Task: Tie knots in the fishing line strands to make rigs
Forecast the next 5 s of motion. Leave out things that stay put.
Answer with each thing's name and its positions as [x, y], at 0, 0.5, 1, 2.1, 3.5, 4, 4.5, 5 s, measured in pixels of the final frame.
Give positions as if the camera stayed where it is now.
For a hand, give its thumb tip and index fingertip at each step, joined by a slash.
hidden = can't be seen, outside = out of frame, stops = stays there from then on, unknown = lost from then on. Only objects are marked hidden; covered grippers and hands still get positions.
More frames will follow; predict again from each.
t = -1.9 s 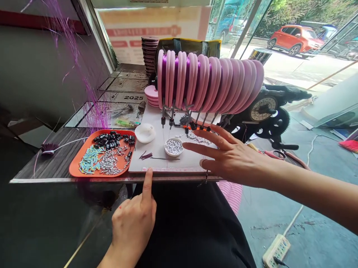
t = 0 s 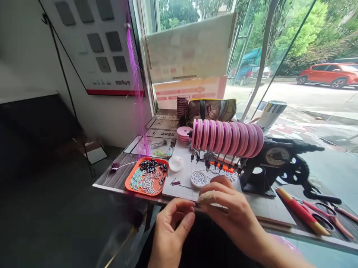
bunch of thin purple fishing line strands: [199, 203] [191, 198] [194, 201] [197, 197] [201, 202] [198, 204] stops
left hand: [197, 218]/[197, 212] [187, 198]/[185, 204] [193, 202]/[192, 207] [192, 198]/[200, 207] [201, 206]/[202, 219] [194, 206]/[194, 210] [199, 206]/[204, 214] [193, 206]/[192, 207]
right hand: [202, 203]/[200, 212] [195, 200]/[188, 199] [197, 199]/[197, 208] [199, 200]/[202, 209] [200, 202]/[204, 212] [200, 201]/[196, 206] [198, 202]/[200, 211] [196, 203]/[195, 210]

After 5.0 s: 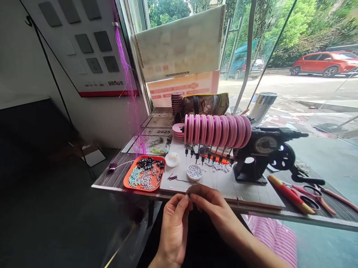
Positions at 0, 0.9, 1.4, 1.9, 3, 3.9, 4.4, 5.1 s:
bunch of thin purple fishing line strands: [190, 195] [190, 196] [191, 197] [192, 199] [214, 202] [209, 190] [205, 188] [212, 189]
left hand: [188, 197]/[187, 199] [191, 201]/[193, 203] [192, 203]/[191, 203] [194, 204]/[197, 208] [215, 210]/[212, 211] [210, 195]/[213, 196] [204, 196]/[207, 195] [215, 198]/[220, 201]
right hand: [190, 194]/[190, 201] [190, 196]/[192, 202] [191, 196]/[193, 203] [191, 199]/[196, 208] [244, 215]/[239, 212] [211, 192]/[203, 187] [215, 195]/[217, 187] [216, 186]/[212, 185]

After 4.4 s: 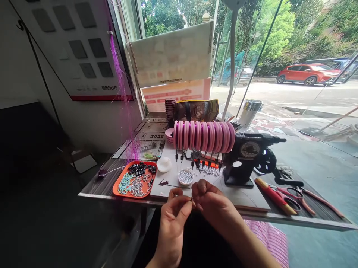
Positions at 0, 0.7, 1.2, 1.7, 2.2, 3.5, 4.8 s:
bunch of thin purple fishing line strands: [193, 194] [200, 195] [204, 200] [195, 205] [195, 195] [207, 193] [197, 194]
left hand: [192, 202]/[195, 201] [203, 204]/[208, 207] [205, 212]/[206, 217] [206, 206]/[208, 215] [197, 200]/[195, 202] [210, 210]/[207, 212] [194, 199]/[198, 203]
right hand: [202, 201]/[205, 193] [203, 192]/[200, 190] [214, 209]/[204, 185] [194, 215]/[191, 217] [195, 185]/[189, 189] [226, 203]/[212, 204] [187, 183]/[187, 188]

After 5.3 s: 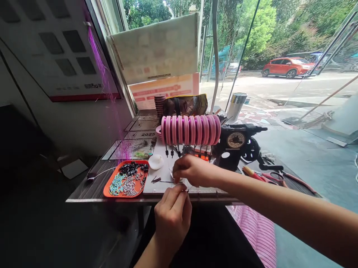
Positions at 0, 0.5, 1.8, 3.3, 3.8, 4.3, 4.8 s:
bunch of thin purple fishing line strands: [185, 184] [193, 187] [200, 189] [191, 196] [193, 188] [190, 189] [189, 188]
left hand: [185, 195]/[193, 196] [197, 200]/[192, 198] [190, 203]/[198, 208] [190, 203]/[187, 206] [189, 200]/[184, 198] [192, 200]/[189, 201] [190, 200]/[199, 202]
right hand: [175, 176]/[176, 181] [205, 195]/[197, 197] [200, 225]/[195, 239] [194, 199]/[189, 207] [192, 219]/[193, 222] [187, 224]/[196, 237] [177, 183]/[182, 187]

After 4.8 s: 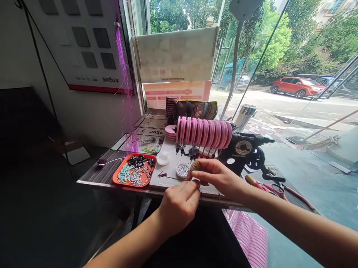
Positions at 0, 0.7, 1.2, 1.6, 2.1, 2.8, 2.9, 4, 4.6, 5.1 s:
left hand: [197, 193]/[205, 196] [196, 189]/[198, 192] [199, 194]/[202, 195] [197, 196]/[193, 193] [200, 199]/[196, 197] [192, 193]/[198, 192] [193, 193]/[201, 193] [196, 197]/[197, 201] [199, 200]/[195, 201] [198, 203]/[198, 201]
right hand: [191, 173]/[193, 179] [193, 192]/[198, 203] [194, 180]/[197, 183] [199, 211]/[201, 213] [197, 211]/[197, 220] [189, 175]/[195, 181] [187, 176]/[195, 182] [193, 194]/[197, 203] [196, 205]/[203, 218] [210, 223]/[209, 228]

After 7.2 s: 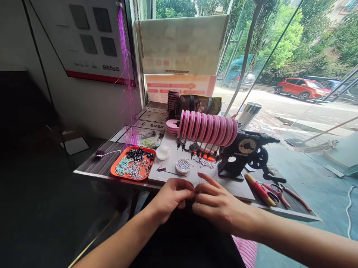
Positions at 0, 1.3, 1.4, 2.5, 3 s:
bunch of thin purple fishing line strands: [199, 182] [187, 182] [189, 183] [208, 184] [207, 184]
left hand: [198, 196]/[195, 195] [190, 195]/[198, 193] [191, 196]/[198, 195] [204, 201]/[202, 199] [205, 201]/[201, 199]
right hand: [200, 207]/[196, 214] [184, 178]/[185, 181] [184, 179]/[185, 182] [221, 220]/[207, 216] [211, 205]/[207, 212]

